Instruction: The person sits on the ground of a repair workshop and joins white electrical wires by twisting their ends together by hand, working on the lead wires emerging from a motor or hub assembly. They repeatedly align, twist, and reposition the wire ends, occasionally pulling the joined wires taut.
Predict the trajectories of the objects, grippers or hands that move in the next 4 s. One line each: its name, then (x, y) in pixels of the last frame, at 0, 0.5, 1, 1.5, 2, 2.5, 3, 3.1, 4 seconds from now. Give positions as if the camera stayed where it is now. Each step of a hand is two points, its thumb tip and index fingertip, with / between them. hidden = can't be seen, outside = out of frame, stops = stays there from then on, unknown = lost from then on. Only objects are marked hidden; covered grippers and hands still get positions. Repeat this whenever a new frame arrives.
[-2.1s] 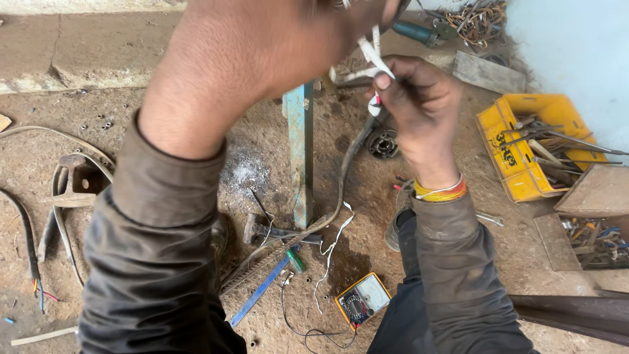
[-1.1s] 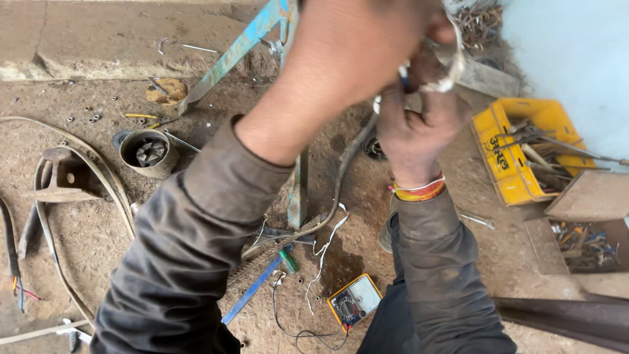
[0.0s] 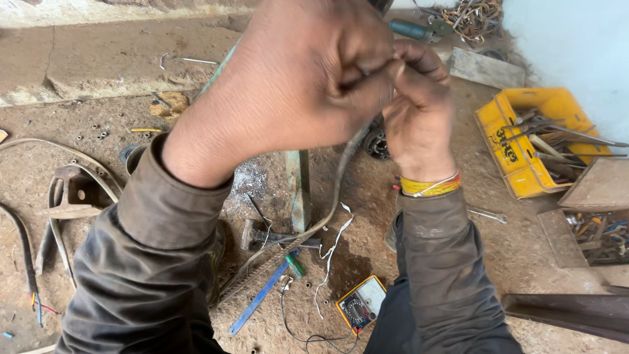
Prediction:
cable with white-taped lead wires: (351, 28) (333, 8) (359, 67) (349, 59) (345, 47) (342, 51) (330, 64) (323, 63) (330, 61)
white tape strip: hidden hidden (343, 116) (343, 73) (373, 102) (359, 88) (334, 87) (340, 127) (328, 248)
left hand: (364, 83)/(336, 84) (425, 48)/(458, 17) (318, 15)/(323, 13) (357, 10)/(353, 39) (333, 92)/(362, 35) (345, 64)/(339, 33) (333, 108)/(298, 138) (295, 83)/(296, 134) (312, 196)/(326, 181)
right hand: (390, 66)/(389, 58) (375, 80)/(389, 68) (355, 73)/(386, 34) (358, 64)/(362, 56) (352, 33)/(345, 29) (357, 11)/(347, 31) (330, 49)/(313, 55) (324, 53)/(307, 70) (327, 74)/(337, 30)

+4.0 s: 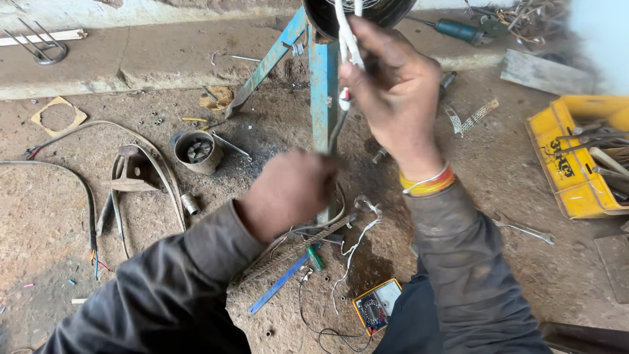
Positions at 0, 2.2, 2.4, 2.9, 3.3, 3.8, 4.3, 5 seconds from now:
cable with white-taped lead wires: (350, 49) (360, 51) (366, 46) (364, 47) (374, 48) (380, 45) (364, 37) (382, 37)
white tape strip: hidden (342, 56) (355, 55) (361, 40) (367, 25) (349, 37) (335, 46) (374, 22)
left hand: (330, 184)/(345, 171) (319, 20)/(325, 6) (349, 72)/(353, 58) (355, 53)/(356, 68) (359, 6)/(366, 15) outside (357, 69)/(355, 41) (353, 15)/(359, 51)
right hand: (346, 62)/(358, 18) (359, 57)/(359, 51) (372, 61)/(363, 48) (377, 58)/(368, 43) (376, 48)/(376, 48) (366, 45)/(367, 32) (370, 52)/(365, 37) (395, 37)/(389, 24)

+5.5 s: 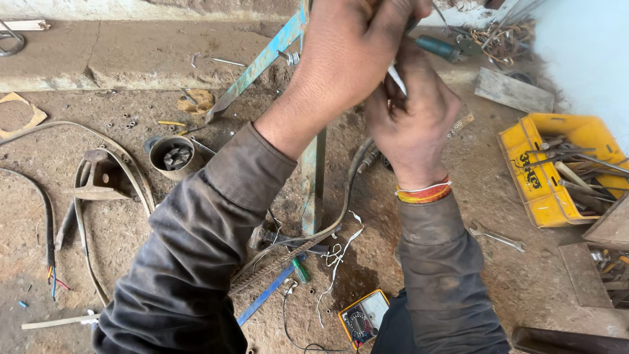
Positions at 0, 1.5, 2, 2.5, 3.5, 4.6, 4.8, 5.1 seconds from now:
cable with white-taped lead wires: (395, 77) (384, 49) (390, 72) (370, 52) (376, 27) (367, 50) (375, 51) (379, 41)
white tape strip: hidden (373, 58) hidden hidden hidden (356, 43) (356, 40) outside
left hand: outside/(421, 8) (365, 66)/(348, 92) outside/(383, 0) (332, 12)/(324, 7) outside/(360, 27) (346, 46)/(327, 80) (339, 41)/(330, 73) outside
right hand: (383, 68)/(392, 51) (396, 46)/(387, 46) (370, 56)/(379, 58) (377, 52)/(371, 50) (377, 56)/(379, 51) (387, 37)/(375, 34) (389, 38)/(379, 38) (366, 51)/(379, 42)

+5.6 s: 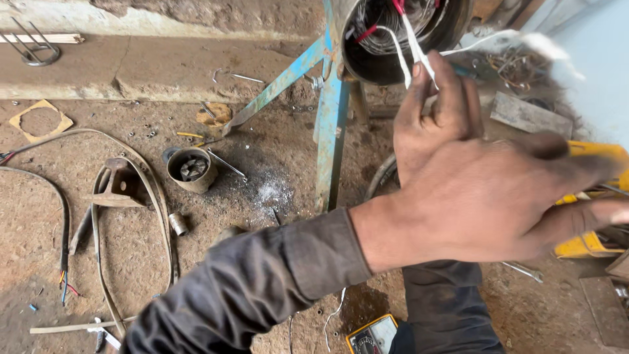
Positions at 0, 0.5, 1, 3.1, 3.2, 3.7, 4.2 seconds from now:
cable with white-taped lead wires: (415, 55) (410, 67) (399, 78) hidden (407, 55) (415, 46) (409, 60)
white tape strip: (516, 37) (400, 87) (389, 78) hidden (458, 37) hidden hidden
left hand: (579, 174)/(584, 124) (414, 92)/(407, 63) (383, 88)/(368, 110) unknown
right hand: (419, 73)/(433, 59) (439, 62)/(421, 71) (425, 63)/(426, 47) (403, 70)/(409, 59) (401, 73)/(410, 60) (431, 62)/(420, 47) (437, 58)/(419, 47)

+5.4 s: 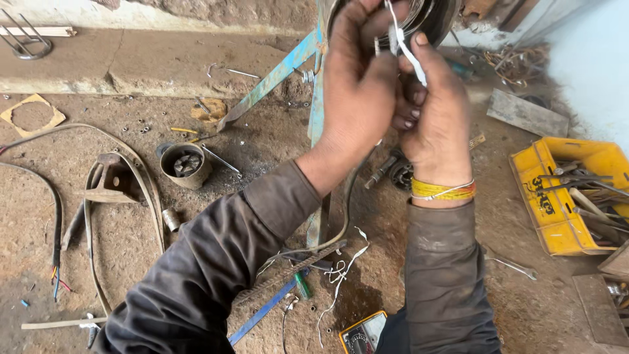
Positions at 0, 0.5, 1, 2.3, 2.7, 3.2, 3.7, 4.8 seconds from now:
cable with white-taped lead wires: (406, 49) (403, 56) (400, 40) (383, 45) (388, 41) (406, 39) (386, 37) (397, 60)
white tape strip: (391, 39) (386, 62) hidden (435, 94) (418, 70) (399, 43) (413, 71) (417, 62)
left hand: (386, 50)/(377, 1) (389, 72)/(373, 93) (393, 108)/(375, 116) (509, 211)/(472, 188) (470, 129)/(476, 114) (401, 60)/(396, 64) (437, 107)/(427, 120) (391, 59)/(393, 58)
right hand: (429, 41)/(411, 69) (446, 47)/(428, 77) (431, 48)/(414, 68) (374, 89)/(381, 64) (402, 66)/(418, 34) (435, 65)/(413, 44) (396, 69)/(390, 52) (434, 54)/(407, 77)

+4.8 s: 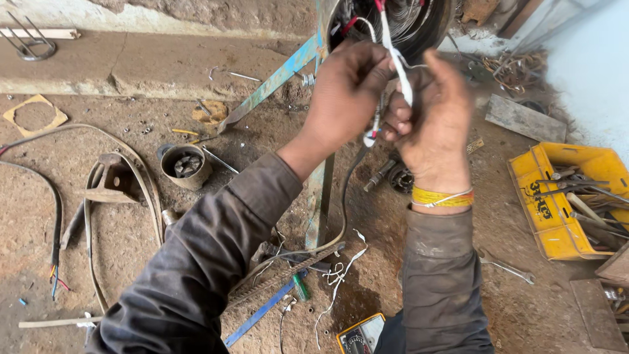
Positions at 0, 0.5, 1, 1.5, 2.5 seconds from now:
cable with white-taped lead wires: (396, 65) (404, 50) (391, 57) (389, 62) (382, 44)
white tape strip: (415, 67) (407, 69) (398, 71) (388, 73) hidden
left hand: (390, 64)/(392, 63) (414, 68)/(436, 46) (385, 65)/(386, 64) (394, 106)/(383, 108) (538, 328)/(493, 286)
right hand: (431, 59)/(405, 82) (435, 55)/(415, 71) (419, 66)/(404, 80) (386, 66)/(388, 62) (384, 55)/(384, 53)

